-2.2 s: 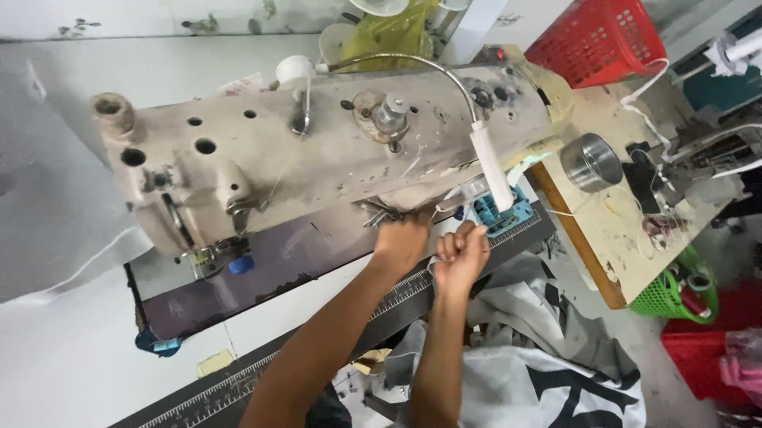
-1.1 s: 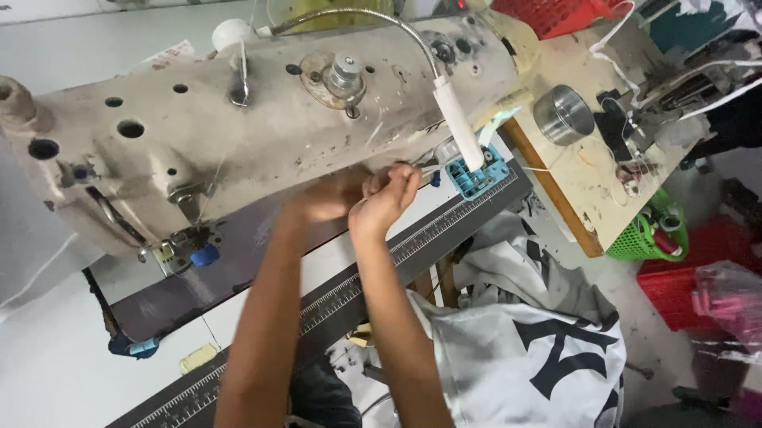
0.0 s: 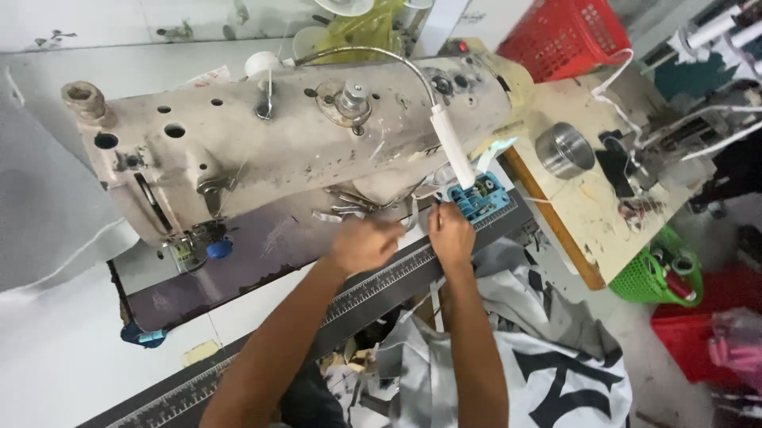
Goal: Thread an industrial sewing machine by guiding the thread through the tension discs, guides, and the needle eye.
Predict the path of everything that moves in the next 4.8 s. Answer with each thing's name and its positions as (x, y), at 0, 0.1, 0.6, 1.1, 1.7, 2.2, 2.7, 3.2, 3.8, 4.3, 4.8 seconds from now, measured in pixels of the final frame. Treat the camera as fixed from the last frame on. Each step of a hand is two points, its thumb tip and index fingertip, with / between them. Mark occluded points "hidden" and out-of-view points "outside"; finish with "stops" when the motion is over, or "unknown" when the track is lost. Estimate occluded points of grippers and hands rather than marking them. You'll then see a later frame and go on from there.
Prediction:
narrow grey-white fabric strip: (413, 214) (414, 216) (457, 252) (442, 269) (443, 277) (435, 295) (419, 298) (438, 281) (427, 221) (424, 217) (419, 215)
metal thread snips: (350, 199) (350, 199) (350, 199) (398, 244) (477, 317) (426, 333) (407, 315) (421, 290) (441, 254) (469, 206) (469, 206)
left hand: (396, 243)/(406, 237) (408, 245)/(414, 240) (445, 251)/(440, 248) (448, 257)/(441, 252) (442, 267)/(437, 262) (443, 266)/(441, 263) (437, 267)/(442, 265) (434, 265)/(435, 266) (431, 253)/(443, 251) (430, 237)/(432, 248) (425, 245)/(436, 252)
right hand: (433, 206)/(438, 217) (428, 207)/(426, 219) (479, 260)/(480, 269) (343, 207)/(336, 187) (523, 310)/(522, 295) (427, 324)/(413, 334) (401, 324)/(396, 339) (419, 393)/(411, 384) (437, 212)/(445, 206) (408, 216)/(412, 197) (432, 201)/(437, 198)

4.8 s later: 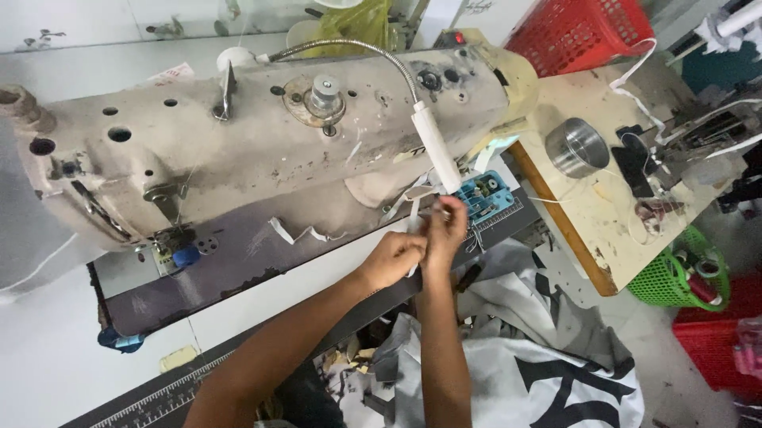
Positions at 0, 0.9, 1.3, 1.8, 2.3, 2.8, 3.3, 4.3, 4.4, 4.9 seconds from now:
narrow grey-white fabric strip: (414, 219) (324, 230) (349, 228) (368, 213) (484, 152) (505, 157) (474, 187) (412, 213) (413, 215) (422, 199)
left hand: (419, 250)/(431, 257) (429, 216)/(390, 208) (445, 242)/(425, 221) (440, 282)/(434, 270) (435, 266)/(427, 266) stops
right hand: (429, 204)/(434, 200) (370, 201)/(384, 200) (385, 195)/(403, 197) (411, 193)/(407, 202) (522, 119)/(518, 143) (541, 142)/(540, 162) (501, 185)/(503, 199) (455, 193)/(461, 174) (454, 194)/(457, 175) (474, 158)/(478, 164)

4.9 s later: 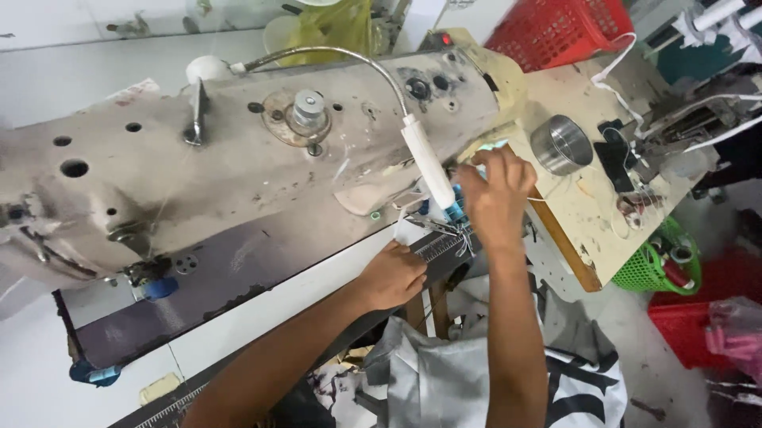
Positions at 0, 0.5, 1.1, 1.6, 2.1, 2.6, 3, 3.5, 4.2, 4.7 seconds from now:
narrow grey-white fabric strip: (407, 212) (430, 210) (450, 184) (465, 222) (463, 202) (490, 170) (488, 148) (487, 128) (476, 153) (448, 178)
left hand: (425, 277)/(415, 277) (425, 276)/(417, 277) (424, 276)/(413, 278) (422, 269)/(415, 275) (420, 268)/(413, 275) (411, 242)/(413, 254) (398, 228)/(401, 235) (403, 232)/(402, 244) (403, 236)/(401, 249) (401, 238)/(400, 250)
right hand: (459, 170)/(463, 177) (458, 165)/(464, 180) (473, 159)/(473, 158) (496, 178)/(499, 182) (473, 219)/(475, 219) (557, 174)/(548, 177) (549, 144)/(536, 147) (517, 106)/(510, 119) (512, 145)/(511, 158) (472, 190)/(466, 201)

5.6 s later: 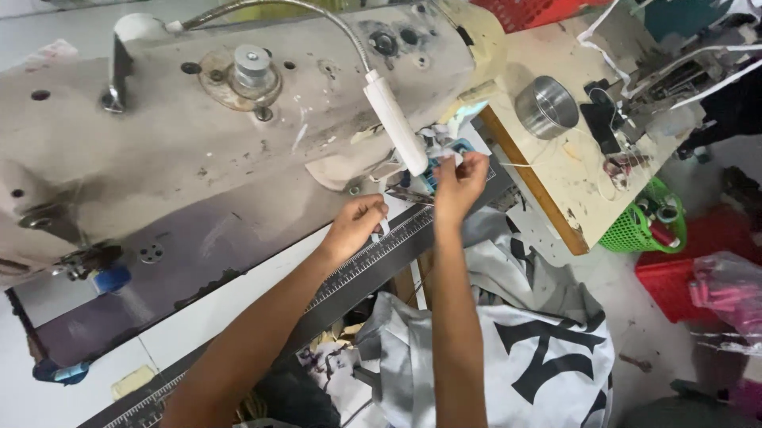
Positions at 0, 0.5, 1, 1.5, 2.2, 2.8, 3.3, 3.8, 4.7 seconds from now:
narrow grey-white fabric strip: (438, 149) (435, 152) (428, 145) (425, 143) (427, 151) (422, 158) (419, 149) (409, 187) (405, 254)
left hand: (385, 210)/(386, 222) (386, 211)/(385, 225) (383, 213)/(379, 227) (383, 212)/(378, 226) (386, 214)/(382, 228) (384, 214)/(382, 227) (384, 213)/(379, 225) (384, 211)/(383, 224) (398, 198)/(410, 197)
right hand: (450, 156)/(457, 152) (430, 170)/(454, 145) (440, 149)/(439, 139) (432, 151)/(431, 146) (416, 172)/(420, 163) (444, 184)/(456, 174) (401, 157)/(407, 157) (431, 184)/(434, 178) (429, 315)/(432, 310)

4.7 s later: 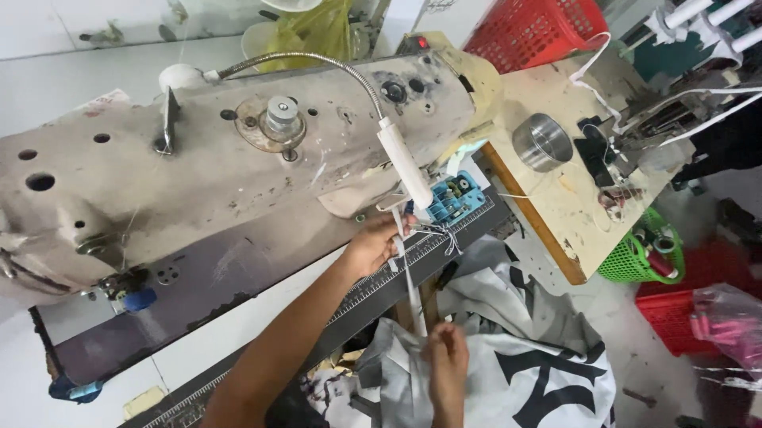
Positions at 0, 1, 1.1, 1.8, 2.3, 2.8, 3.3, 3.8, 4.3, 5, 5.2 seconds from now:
narrow grey-white fabric strip: (407, 276) (397, 215) (399, 215) (407, 253) (400, 246) (402, 248) (408, 221) (415, 220) (428, 232) (378, 234) (378, 233)
left hand: (401, 222)/(413, 221) (401, 218)/(408, 218) (404, 222)/(409, 219) (397, 217)/(401, 227) (395, 214)/(397, 225) (393, 211)/(397, 221) (397, 216)/(399, 219) (399, 216)/(401, 223) (399, 217)/(398, 229) (367, 220)/(373, 220) (364, 225)/(372, 226)
right hand: (430, 337)/(433, 332) (399, 214)/(403, 214) (403, 219)/(404, 217) (409, 232)/(411, 233) (400, 212)/(399, 217) (392, 213)/(394, 215) (443, 217)/(428, 222) (441, 228)/(446, 203) (485, 242)/(471, 253) (504, 154)/(488, 170) (504, 161)/(488, 175)

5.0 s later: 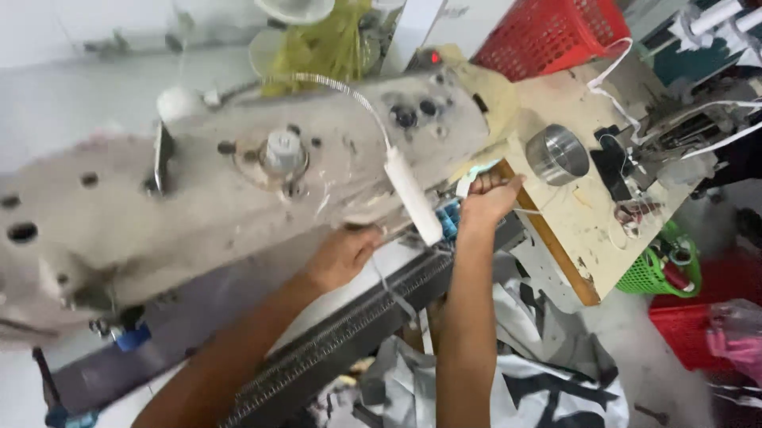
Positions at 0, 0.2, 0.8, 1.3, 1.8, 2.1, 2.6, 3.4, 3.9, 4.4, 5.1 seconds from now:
narrow grey-white fabric strip: (387, 256) (387, 255) (382, 270) (391, 269) (385, 292) (388, 286) (389, 283) (391, 283) (395, 285) (400, 248) (393, 280)
left hand: (376, 243)/(382, 242) (372, 248)/(381, 249) (368, 248)/(378, 251) (388, 251)/(402, 243) (393, 251)/(396, 246) (396, 249)/(393, 249) (394, 250)/(397, 245) (392, 249)/(398, 240) (386, 240)/(390, 237) (386, 240)/(386, 240) (391, 244)/(394, 239)
right hand: (520, 175)/(503, 191) (520, 181)/(502, 195) (499, 193)/(484, 207) (437, 269)/(421, 286) (460, 229)/(450, 240) (413, 250)/(401, 244) (430, 235)/(433, 236) (412, 240)/(417, 230) (403, 213)/(408, 215) (430, 224)/(435, 223) (433, 210)/(440, 210)

